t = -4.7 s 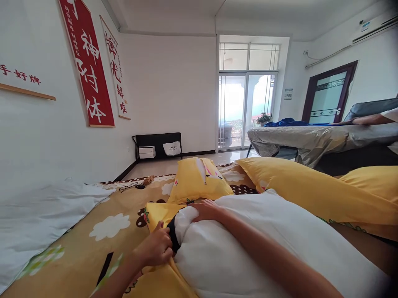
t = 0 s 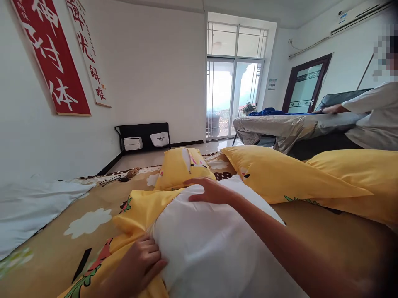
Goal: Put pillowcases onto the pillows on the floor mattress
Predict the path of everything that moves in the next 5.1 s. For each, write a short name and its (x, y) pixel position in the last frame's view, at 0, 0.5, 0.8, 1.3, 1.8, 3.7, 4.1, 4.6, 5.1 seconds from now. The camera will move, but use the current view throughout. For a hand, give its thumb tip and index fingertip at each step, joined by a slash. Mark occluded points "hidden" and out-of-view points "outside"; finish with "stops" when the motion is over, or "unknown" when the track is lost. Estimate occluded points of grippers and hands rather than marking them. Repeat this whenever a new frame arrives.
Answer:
white pillow insert: (221, 240) (225, 242) (228, 242) (224, 247) (219, 253) (228, 227) (231, 233) (213, 202) (177, 231)
yellow cartoon-print pillowcase: (137, 236) (127, 242) (126, 234) (123, 244) (122, 240) (149, 282) (133, 270) (117, 258) hidden
left hand: (164, 260)/(153, 274) (156, 212)/(164, 199) (174, 189)/(176, 187) (187, 200)/(188, 201) (189, 200)/(185, 206) (167, 215)/(163, 223) unknown
right hand: (190, 209)/(184, 196) (187, 219)/(193, 209) (187, 224)/(185, 224) unknown

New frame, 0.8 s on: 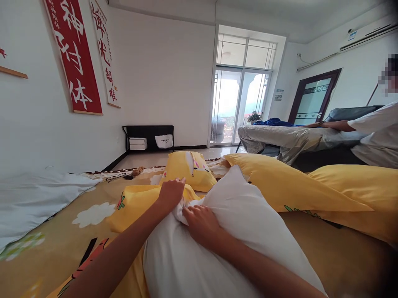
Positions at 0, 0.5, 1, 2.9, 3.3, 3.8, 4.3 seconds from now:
white pillow insert: (227, 240) (223, 244) (218, 248) (228, 225) (230, 234) (215, 202) (179, 228)
yellow cartoon-print pillowcase: (134, 223) (131, 232) (131, 227) (152, 268) (138, 257) (124, 245) hidden
left hand: (179, 187)/(181, 186) (191, 198)/(191, 200) (193, 198)/(189, 203) (171, 210)/(167, 217) unknown

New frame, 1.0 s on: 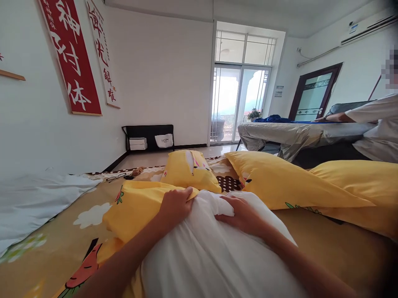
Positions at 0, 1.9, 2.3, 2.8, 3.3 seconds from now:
white pillow insert: (218, 247) (227, 224) (230, 232) (214, 201) (179, 227)
yellow cartoon-print pillowcase: (131, 228) (152, 268) (138, 257) (124, 245) hidden
left hand: (192, 197)/(188, 202) (171, 210)/(167, 217) unknown
right hand: (217, 216)/(215, 203) (225, 272)/(205, 265) (236, 203)/(235, 206) (234, 175)/(238, 178) (222, 230)/(216, 244)

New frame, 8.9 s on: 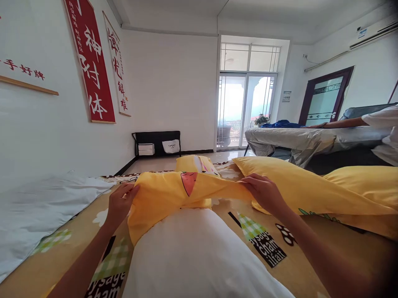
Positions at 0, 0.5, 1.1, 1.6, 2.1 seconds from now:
yellow cartoon-print pillowcase: (177, 192) (165, 203) (175, 218) (175, 230) (172, 214)
left hand: (139, 186)/(137, 193) (114, 210)/(113, 224) (143, 252)/(145, 261) unknown
right hand: (244, 181)/(240, 183) (206, 151)/(206, 154) (242, 222)/(241, 217) (218, 290)/(204, 249) (240, 193)/(230, 197)

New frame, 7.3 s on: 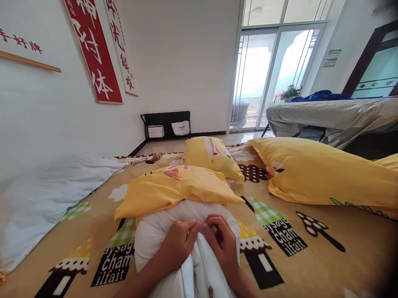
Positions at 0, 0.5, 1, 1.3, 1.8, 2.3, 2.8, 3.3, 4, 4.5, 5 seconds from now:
white pillow insert: (190, 247) (188, 249) (186, 251) (186, 249) (184, 244) (183, 238) (181, 227) (185, 232) (180, 236) (183, 236) (185, 243)
yellow cartoon-print pillowcase: (177, 187) (177, 187) (177, 187) (177, 187) (179, 183) (178, 180) (177, 179) (177, 180) (176, 183) (177, 183) (173, 186)

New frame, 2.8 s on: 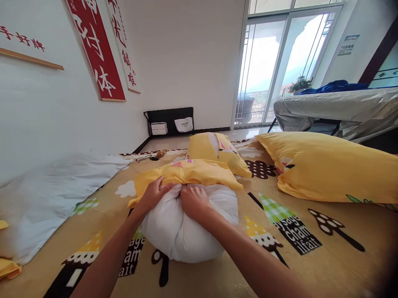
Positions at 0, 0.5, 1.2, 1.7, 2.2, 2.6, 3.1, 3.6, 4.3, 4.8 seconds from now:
white pillow insert: (188, 223) (193, 229) (188, 232) (191, 232) (194, 240) (186, 233) (181, 217) (182, 221) (185, 212) (188, 219)
yellow cartoon-print pillowcase: (183, 175) (183, 176) (182, 179) (182, 179) (179, 182) (178, 181) (179, 174) (180, 175) (177, 174) (175, 178)
left hand: (171, 184)/(166, 186) (161, 194)/(162, 192) (164, 185)/(166, 181) (191, 181)/(196, 184) (201, 199)/(201, 199) (197, 194)/(197, 194) (185, 191)/(188, 191) (159, 204)/(157, 194) (149, 205)/(150, 202) (146, 201)/(144, 206)
right hand: (186, 196)/(183, 198) (181, 201)/(185, 193) (195, 215)/(193, 213) (201, 212)/(195, 209) (223, 215)/(218, 203) (184, 244)/(188, 220) (189, 200)/(190, 192) (186, 207)/(190, 196) (164, 206)/(166, 197) (164, 223)/(164, 206)

